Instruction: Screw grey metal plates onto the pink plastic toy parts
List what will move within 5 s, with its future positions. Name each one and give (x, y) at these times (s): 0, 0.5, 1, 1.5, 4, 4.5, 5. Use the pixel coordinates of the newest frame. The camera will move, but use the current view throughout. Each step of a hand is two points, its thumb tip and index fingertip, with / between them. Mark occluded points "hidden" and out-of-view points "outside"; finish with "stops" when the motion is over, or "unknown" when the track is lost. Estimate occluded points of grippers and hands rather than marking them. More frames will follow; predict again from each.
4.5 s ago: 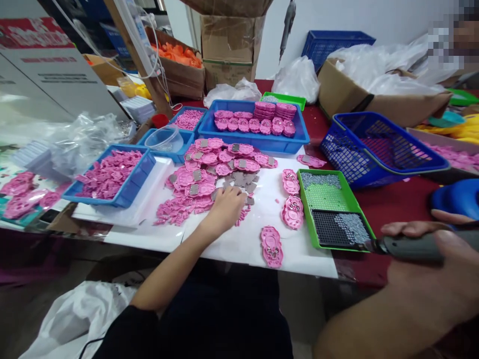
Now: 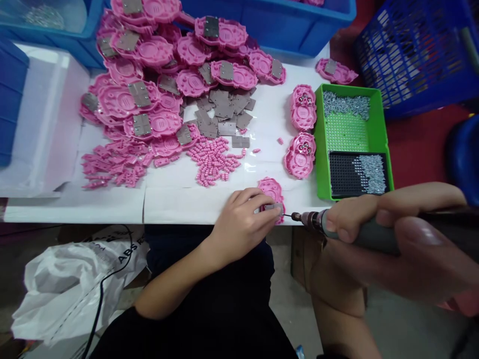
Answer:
grey electric screwdriver: hidden (388, 231) (417, 238) outside hidden hidden hidden
grey metal plate: (270, 208) (271, 209) (272, 209) (277, 209) hidden hidden (280, 212)
left hand: (279, 216)/(282, 213) (280, 215)/(281, 212) (281, 216)/(282, 213) (282, 213)/(284, 213) (275, 212)/(284, 202) (263, 209)/(285, 203) (281, 219)/(282, 212)

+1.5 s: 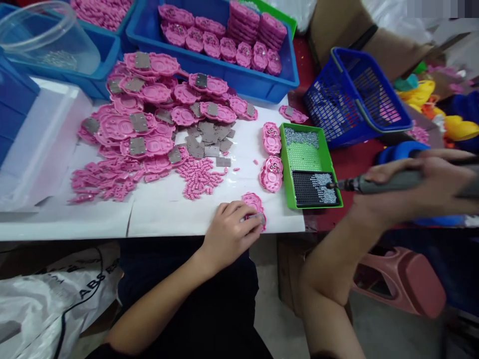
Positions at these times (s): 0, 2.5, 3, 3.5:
left hand: (259, 222)/(261, 222) (254, 222)/(261, 212) (243, 219)/(262, 213) (259, 228)/(259, 222)

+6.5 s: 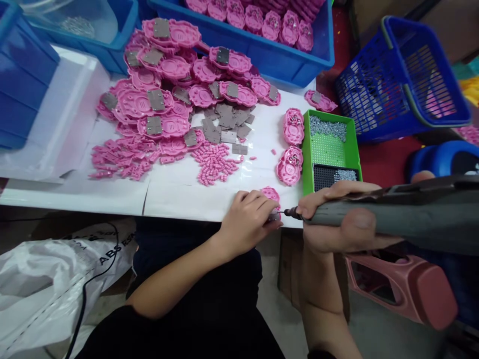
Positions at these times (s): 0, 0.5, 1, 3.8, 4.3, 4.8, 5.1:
grey electric screwdriver: (389, 216) hidden hidden hidden hidden hidden (381, 230)

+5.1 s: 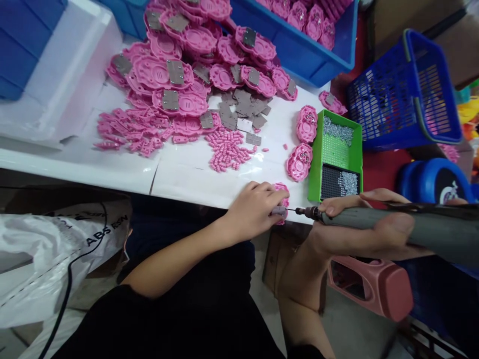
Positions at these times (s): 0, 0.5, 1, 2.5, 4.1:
grey electric screwdriver: (397, 223) (393, 225) (404, 226) (451, 206) outside
pink plastic toy shell: (281, 201) (280, 202) (280, 202) (272, 196) (276, 34)
left hand: (281, 212)/(286, 201) (282, 213)/(286, 201) (283, 213)/(287, 201) (286, 210)/(282, 202) (264, 59)/(272, 70)
right hand: (402, 220)/(451, 205) (381, 225)/(372, 179) (373, 212)/(362, 188) (388, 192)/(450, 197) (427, 207)/outside

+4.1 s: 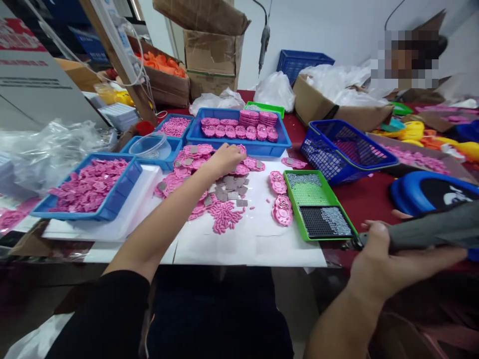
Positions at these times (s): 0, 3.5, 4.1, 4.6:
grey electric screwdriver: (423, 231) hidden (415, 186) (419, 184)
pink plastic toy shell: (237, 152) (251, 167) stops
left hand: (234, 162)/(241, 164) (239, 204)/(242, 205) (246, 207)/(245, 205) (248, 210)/(249, 211)

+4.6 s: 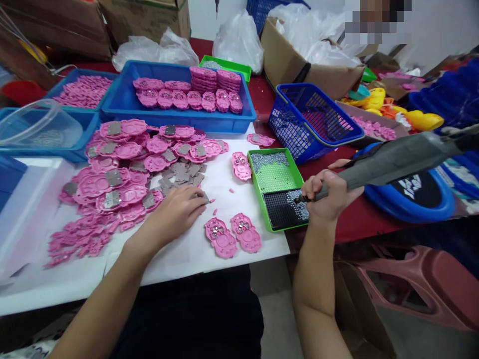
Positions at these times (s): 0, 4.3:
grey electric screwdriver: (389, 165) (307, 255)
pink plastic toy shell: (221, 237) (231, 244)
left hand: (205, 205)/(209, 205) (219, 250)/(231, 244)
right hand: (325, 173)/(332, 167) (319, 251)/(324, 232)

